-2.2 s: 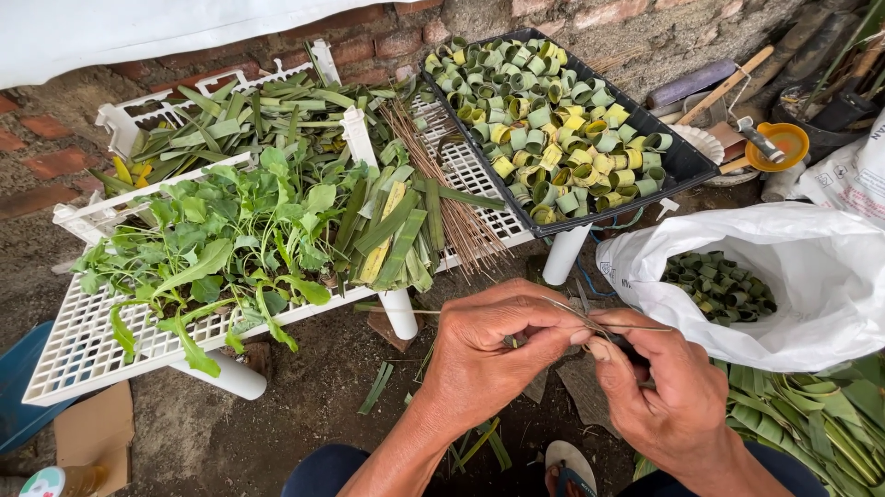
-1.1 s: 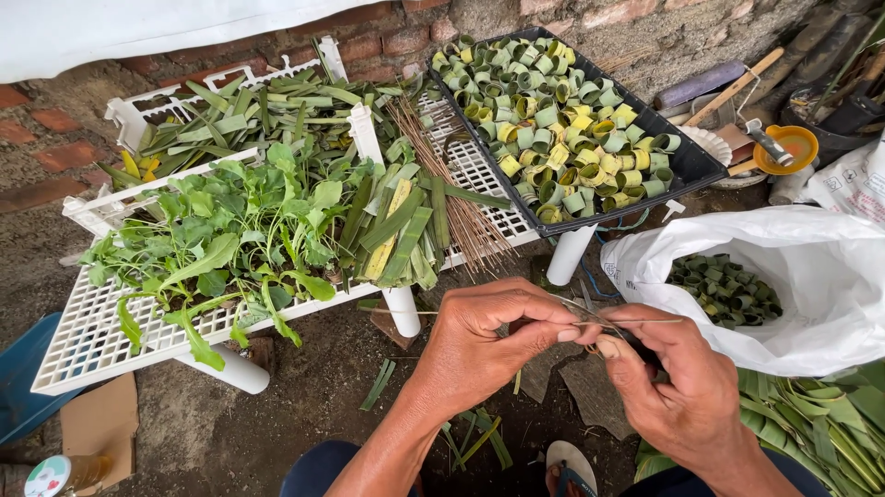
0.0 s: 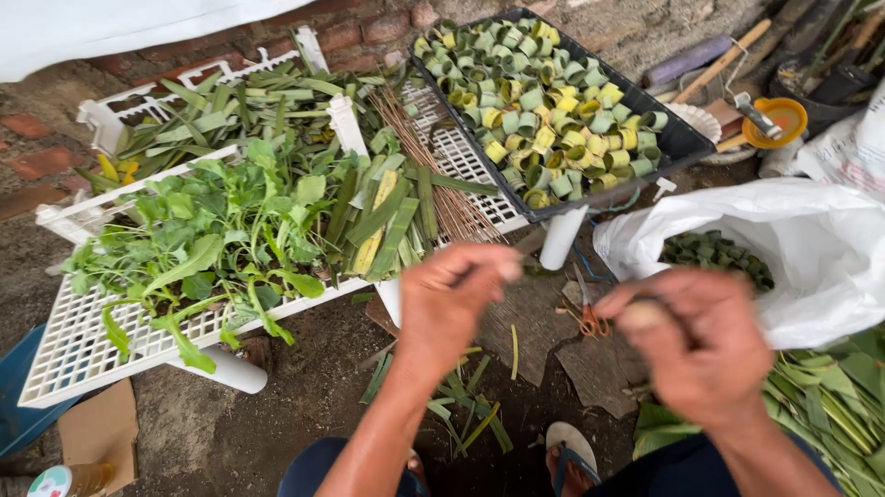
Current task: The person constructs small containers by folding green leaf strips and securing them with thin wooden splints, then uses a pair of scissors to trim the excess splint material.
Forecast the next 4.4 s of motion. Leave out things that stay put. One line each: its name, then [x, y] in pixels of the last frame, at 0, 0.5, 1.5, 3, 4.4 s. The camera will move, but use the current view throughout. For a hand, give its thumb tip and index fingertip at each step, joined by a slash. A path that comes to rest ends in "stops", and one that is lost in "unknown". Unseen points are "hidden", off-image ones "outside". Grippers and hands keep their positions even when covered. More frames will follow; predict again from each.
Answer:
thin wooden splint: [469, 259] [401, 228] [477, 283] [558, 155] [508, 207]
small black-handled knife: [661, 312] [613, 347] [596, 319] hidden hidden
bunch of green and yellow leaf strips: hidden hidden hidden [361, 196] [410, 232]
left hand: [506, 264]/[514, 257] [393, 214]/[393, 211] [427, 216]/[425, 208] [389, 234]/[367, 227] [419, 219]/[438, 214]
right hand: [636, 302]/[633, 287] [605, 336]/[601, 332] [587, 312]/[595, 300] [567, 201]/[541, 181] [518, 243]/[488, 241]

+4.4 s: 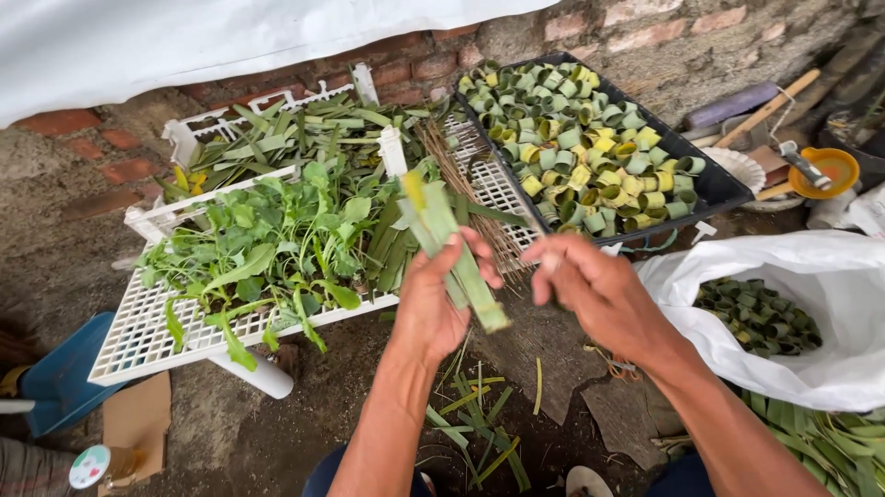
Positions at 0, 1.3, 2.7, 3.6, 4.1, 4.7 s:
thin wooden splint: [542, 235] hidden [591, 271] [574, 271] [620, 298] [630, 317]
pale green leaf strip: [463, 262] [525, 296] [532, 289] [521, 289] [498, 265] [506, 262]
pale green leaf strip: hidden [498, 259] [499, 262] [488, 267] [462, 255] [478, 274]
yellow spotted leaf strip: [416, 196] [483, 245] [483, 258] [474, 260] [442, 251] [468, 264]
bunch of green and yellow leaf strips: [449, 251] [475, 254] [479, 258] [469, 260] [441, 245] [465, 256]
left hand: [458, 240]/[477, 237] [532, 285]/[536, 296] [514, 276]/[527, 284] [518, 293]/[513, 293] [493, 271]/[491, 268] [503, 276]/[503, 262]
right hand: [550, 269]/[521, 265] [567, 252]/[555, 237] [538, 288]/[539, 280] [532, 286]/[523, 279] [550, 281]/[524, 256] [535, 291]/[516, 265]

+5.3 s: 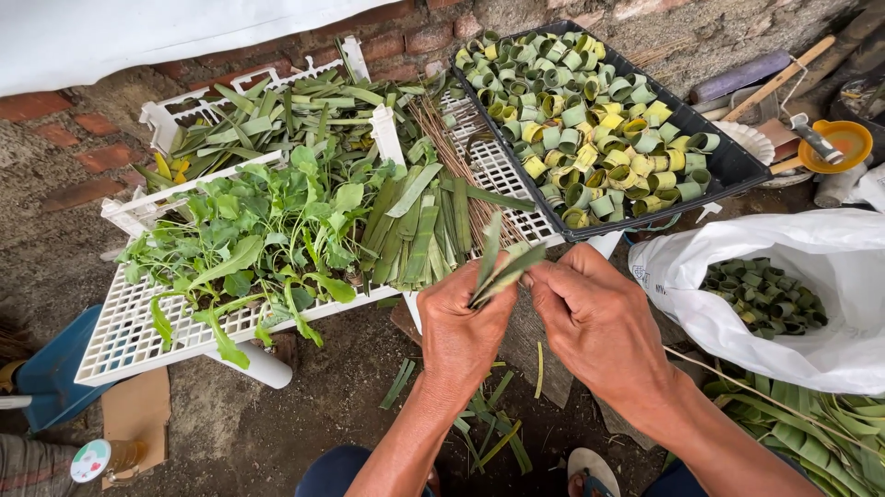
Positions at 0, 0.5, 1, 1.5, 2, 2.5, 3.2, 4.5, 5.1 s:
thin wooden splint: [691, 362] [694, 288] [659, 263] [669, 263] [687, 281] hidden hidden [787, 178] [725, 128]
pale green leaf strip: [517, 258] [520, 262] [523, 271] [526, 268] [523, 260] [530, 238] hidden [595, 89] [590, 77]
pale green leaf strip: [509, 272] [469, 249] [479, 255] [483, 254] [486, 251] [494, 244] hidden hidden hidden
yellow spotted leaf strip: [458, 244] [449, 235] [466, 239] [473, 236] [479, 234] [489, 227] [581, 82] [435, 190] [477, 127]
bunch of green and yellow leaf strips: [489, 260] [446, 235] [468, 235] [470, 236] [474, 231] [482, 224] [578, 78] [450, 228] [480, 139]
left hand: [510, 269]/[512, 285] [513, 280]/[525, 261] [509, 285]/[520, 267] [514, 284]/[521, 268] [518, 276]/[527, 268] [527, 258]/[535, 252] [610, 129]/[597, 136] [462, 200]/[493, 203] [519, 151]/[526, 151]
right hand: [536, 284]/[523, 264] [549, 284]/[534, 259] [550, 283]/[532, 269] [553, 280]/[540, 260] [543, 273]/[534, 260] [555, 248]/[541, 237] [796, 181]/[788, 175] [588, 88]/[621, 89] [608, 69]/[602, 79]

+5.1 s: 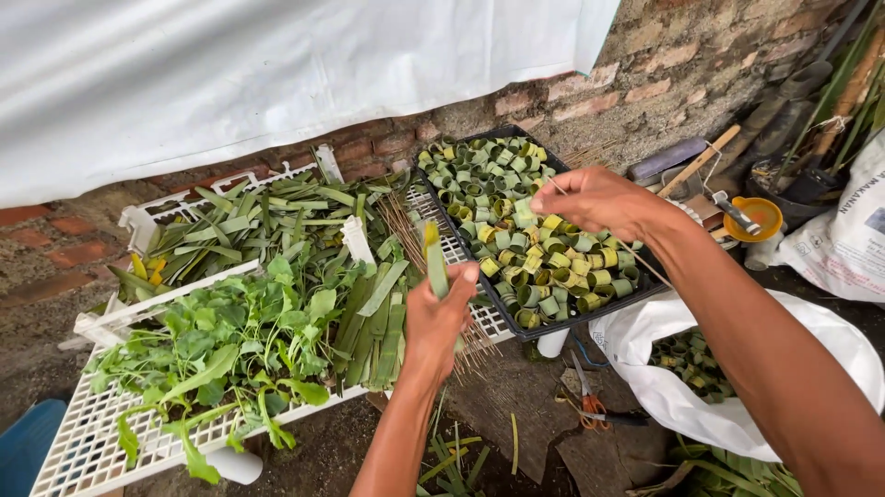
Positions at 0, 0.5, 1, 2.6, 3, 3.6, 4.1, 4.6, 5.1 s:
thin wooden splint: [636, 257] [711, 365] [744, 398] hidden hidden hidden hidden hidden hidden
pale green leaf strip: [527, 210] [544, 284] [578, 319] hidden hidden hidden hidden hidden hidden
pale green leaf strip: hidden [498, 289] [522, 328] [463, 285] [451, 298] [487, 370] [517, 369] [500, 379] [505, 383]
yellow spotted leaf strip: [434, 255] [493, 266] [514, 303] [450, 251] [435, 264] [472, 347] [465, 368] [446, 356] [466, 374]
bunch of green and yellow leaf strips: [437, 265] [491, 262] [511, 297] [444, 256] [429, 267] [454, 345] [470, 358] [437, 342] [468, 355]
left hand: [471, 277]/[478, 273] [552, 296]/[544, 296] [580, 333]/[573, 336] [462, 270]/[472, 260] [451, 288]/[464, 273] [482, 368]/[490, 367] [507, 397]/[504, 382] [479, 369]/[473, 346] [488, 383]/[497, 363]
right hand: [540, 208]/[538, 209] [578, 289]/[567, 289] [607, 348]/[606, 358] unknown

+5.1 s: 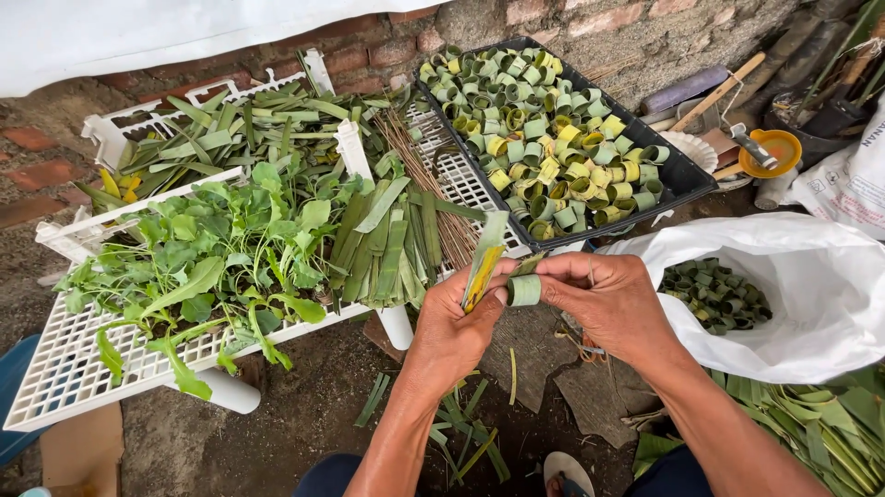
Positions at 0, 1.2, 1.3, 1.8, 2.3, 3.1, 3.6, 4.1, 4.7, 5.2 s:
thin wooden splint: hidden hidden hidden hidden [689, 376] [693, 282] [681, 288] hidden hidden hidden
pale green leaf strip: [524, 289] [492, 272] [490, 269] [506, 268] [515, 275] [533, 283] [531, 283] [521, 269] [550, 240] hidden
yellow spotted leaf strip: [481, 279] [434, 267] [432, 267] [464, 286] [504, 302] [473, 274] [478, 274] [492, 283] [442, 260] [471, 272]
bunch of green and yellow leaf strips: [484, 258] [429, 248] [428, 246] [463, 257] [503, 279] [471, 252] [475, 252] [497, 259] [437, 249] [468, 280]
left hand: [506, 288]/[516, 266] [489, 272]/[489, 262] [488, 273]/[487, 258] [499, 285]/[496, 266] [510, 290]/[519, 272] [525, 294]/[540, 281] [524, 295]/[540, 282] [514, 289]/[520, 282] [497, 267]/[503, 255] [486, 282]/[498, 263]
right hand: [536, 286]/[532, 272] [557, 275]/[529, 245] [556, 276]/[526, 251] [535, 295]/[524, 270] [538, 292]/[524, 275] [559, 279]/[544, 282] [553, 284]/[543, 283] [541, 285]/[525, 278] [567, 247]/[557, 244] [641, 193]/[655, 158]

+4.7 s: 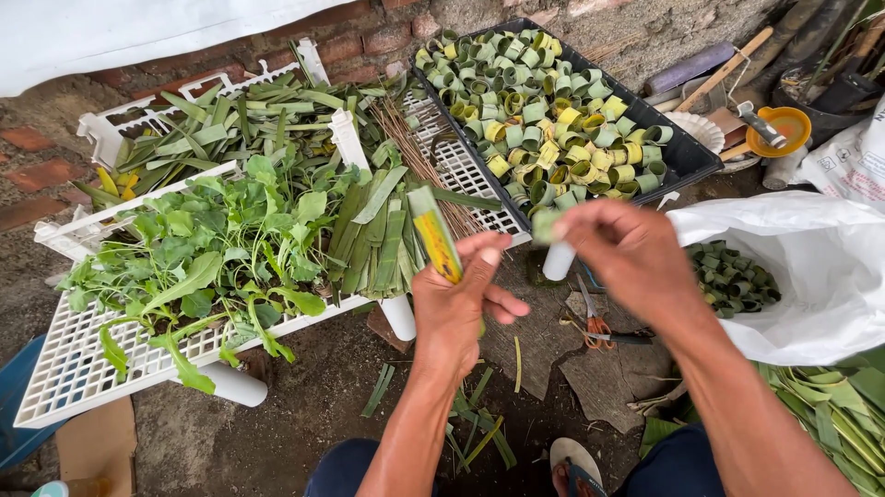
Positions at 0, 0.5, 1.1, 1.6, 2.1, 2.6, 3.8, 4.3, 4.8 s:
yellow spotted leaf strip: [438, 248] [469, 260] [515, 262] [503, 252] [539, 270] [517, 284] [506, 275] [500, 264] [505, 282]
bunch of green and yellow leaf strips: [433, 237] [466, 268] [468, 254] [443, 248] [488, 266] [460, 250] [449, 255] [449, 254] [496, 276]
left hand: [494, 254]/[501, 242] [484, 269]/[496, 251] [513, 272]/[509, 281] [482, 266]/[491, 256] [529, 294]/[532, 297] [498, 271]/[493, 236] [511, 281]/[502, 276] [505, 270]/[497, 252] [491, 286]/[508, 259]
right hand: [566, 232]/[555, 229] [642, 174]/[656, 137] [550, 245]/[534, 211] [538, 240]/[529, 221] [554, 237]/[547, 222] [526, 281]/[522, 259] [528, 271]/[512, 253] [525, 281]/[511, 256] [528, 282]/[513, 266]

